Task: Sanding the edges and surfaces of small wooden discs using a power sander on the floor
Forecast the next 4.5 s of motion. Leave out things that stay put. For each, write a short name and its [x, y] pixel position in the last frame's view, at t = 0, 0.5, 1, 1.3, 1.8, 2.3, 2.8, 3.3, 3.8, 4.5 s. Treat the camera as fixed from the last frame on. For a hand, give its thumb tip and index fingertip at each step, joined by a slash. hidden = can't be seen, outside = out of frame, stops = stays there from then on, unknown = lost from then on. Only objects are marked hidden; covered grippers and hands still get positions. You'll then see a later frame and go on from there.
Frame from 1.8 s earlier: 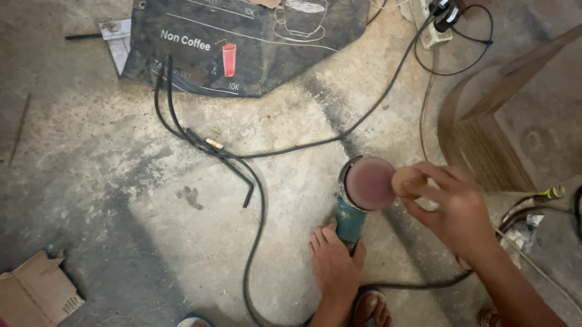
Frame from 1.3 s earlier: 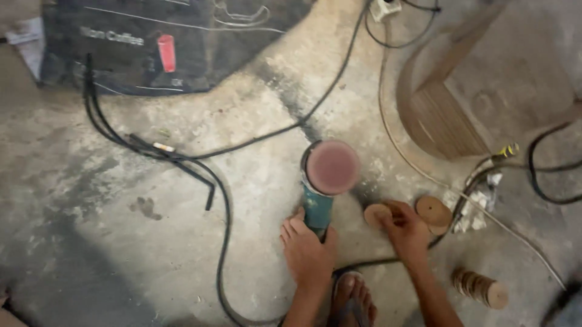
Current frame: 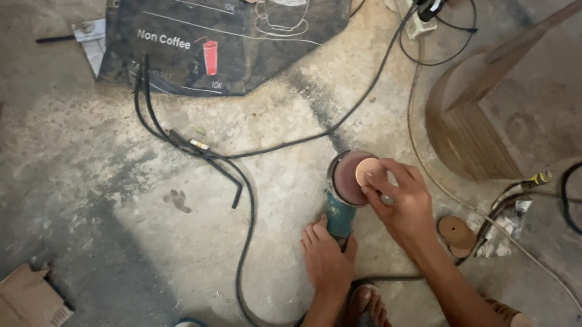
small wooden disc: [370, 173] [368, 170] [368, 169] [366, 175] [377, 165] [357, 167] [372, 177] [358, 162] [368, 179] [354, 168]
right hand: [367, 191]/[369, 177] [364, 184]/[369, 175] [367, 185]/[369, 175] [365, 189]/[367, 179] [377, 182]/[378, 172] [358, 186]/[360, 171] [380, 197]/[379, 187] [358, 181]/[361, 162] [376, 197]/[375, 187] [359, 187]/[359, 166]

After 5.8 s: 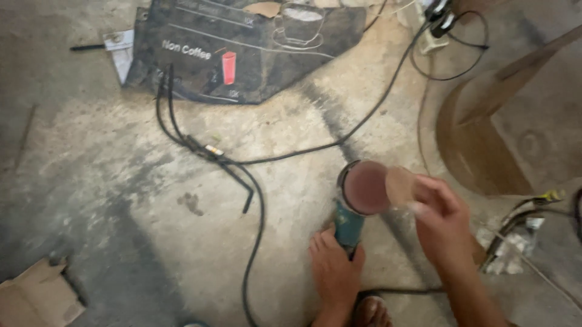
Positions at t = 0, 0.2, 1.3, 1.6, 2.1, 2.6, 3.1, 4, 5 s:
small wooden disc: [400, 186] [470, 233] [402, 176] [405, 172] [400, 174] [399, 175] [395, 178] [410, 171] [398, 179]
right hand: [413, 211]/[414, 180] [506, 255]/[465, 202] [399, 186]/[408, 167] [407, 183]/[407, 159] [397, 182]/[397, 160] [395, 181]/[396, 162] [390, 178]/[394, 163] [402, 178]/[421, 160] [395, 179]/[397, 164]

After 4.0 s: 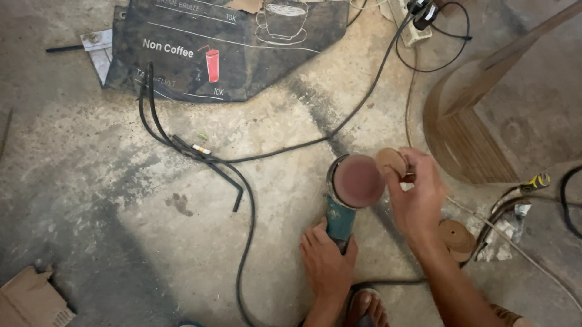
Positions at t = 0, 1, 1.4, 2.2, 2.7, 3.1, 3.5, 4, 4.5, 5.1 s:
small wooden disc: [391, 163] [380, 170] [398, 173] outside outside outside hidden hidden hidden hidden
small wooden disc: [455, 233] [455, 233] [455, 233] [455, 233] [453, 237] [389, 232] [363, 185] [352, 184] [362, 175] [358, 180]
left hand: [353, 240]/[326, 224] [353, 242]/[325, 224] [354, 246]/[327, 227] [351, 253]/[321, 232] [349, 251]/[318, 228] [350, 248]/[319, 227] [348, 246]/[319, 226] stops
right hand: [385, 169]/[402, 150] [378, 170]/[379, 156] [388, 173]/[391, 175] outside [455, 243]/[460, 230] [386, 244]/[393, 232] [360, 204]/[361, 189] [349, 202]/[349, 192] [359, 195]/[360, 181] [354, 196]/[355, 185]

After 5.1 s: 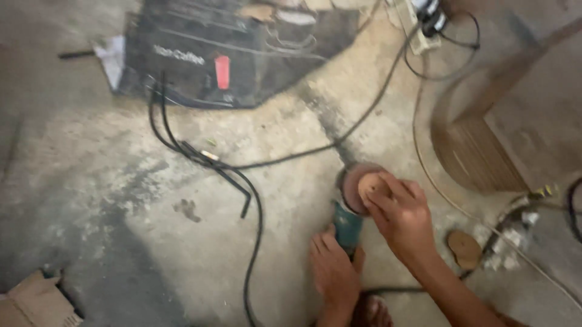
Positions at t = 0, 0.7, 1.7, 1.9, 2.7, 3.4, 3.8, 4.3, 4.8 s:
small wooden disc: [373, 188] [376, 189] [370, 173] [363, 180] [372, 170] [381, 189] [361, 173] [442, 206] [401, 241]
right hand: [370, 203]/[371, 193] [375, 207]/[373, 193] [370, 193]/[371, 172] [365, 203]/[363, 179] [372, 185]/[372, 171] [384, 208]/[385, 201] [363, 189]/[361, 176] [465, 216]/[450, 192] [404, 246]/[407, 235]

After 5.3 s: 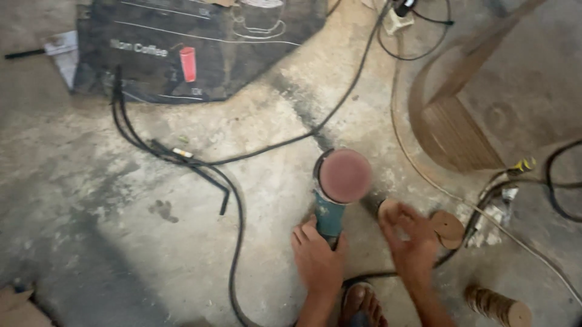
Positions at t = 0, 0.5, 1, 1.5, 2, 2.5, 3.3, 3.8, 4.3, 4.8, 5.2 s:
small wooden disc: [389, 212] [345, 170] [340, 172] [345, 166] [337, 174] [349, 167] [347, 184] [342, 159] [340, 180] [350, 155] [337, 173]
right hand: [383, 223]/[394, 211] [345, 188]/[345, 175] [341, 187]/[339, 178] [346, 185]/[348, 170] [341, 194]/[338, 179] [351, 184]/[350, 176] [358, 200]/[350, 185] [346, 178]/[344, 154] [348, 201]/[335, 177] [351, 170]/[347, 160] [346, 195]/[337, 174]

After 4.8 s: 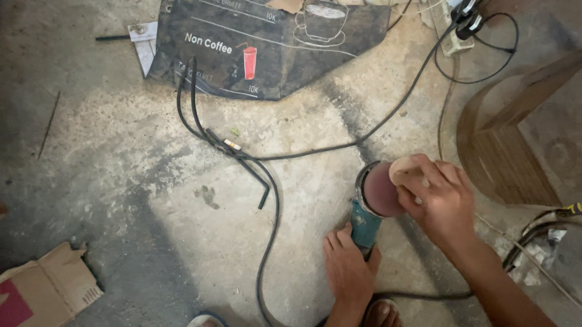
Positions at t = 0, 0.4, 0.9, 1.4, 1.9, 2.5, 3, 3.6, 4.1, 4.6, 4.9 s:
small wooden disc: [404, 171] [386, 187] [396, 182] [393, 181] [477, 209] [420, 178] [421, 179] [417, 180] [419, 181] [428, 181] [427, 182]
right hand: [403, 186]/[401, 176] [392, 210]/[387, 188] [395, 202]/[396, 186] [392, 197]/[392, 189] [475, 220]/[476, 203] [419, 190]/[431, 171] [418, 188]/[444, 165] [416, 186]/[430, 172] [418, 183]/[433, 166] [425, 184]/[444, 163] [425, 186]/[444, 173]

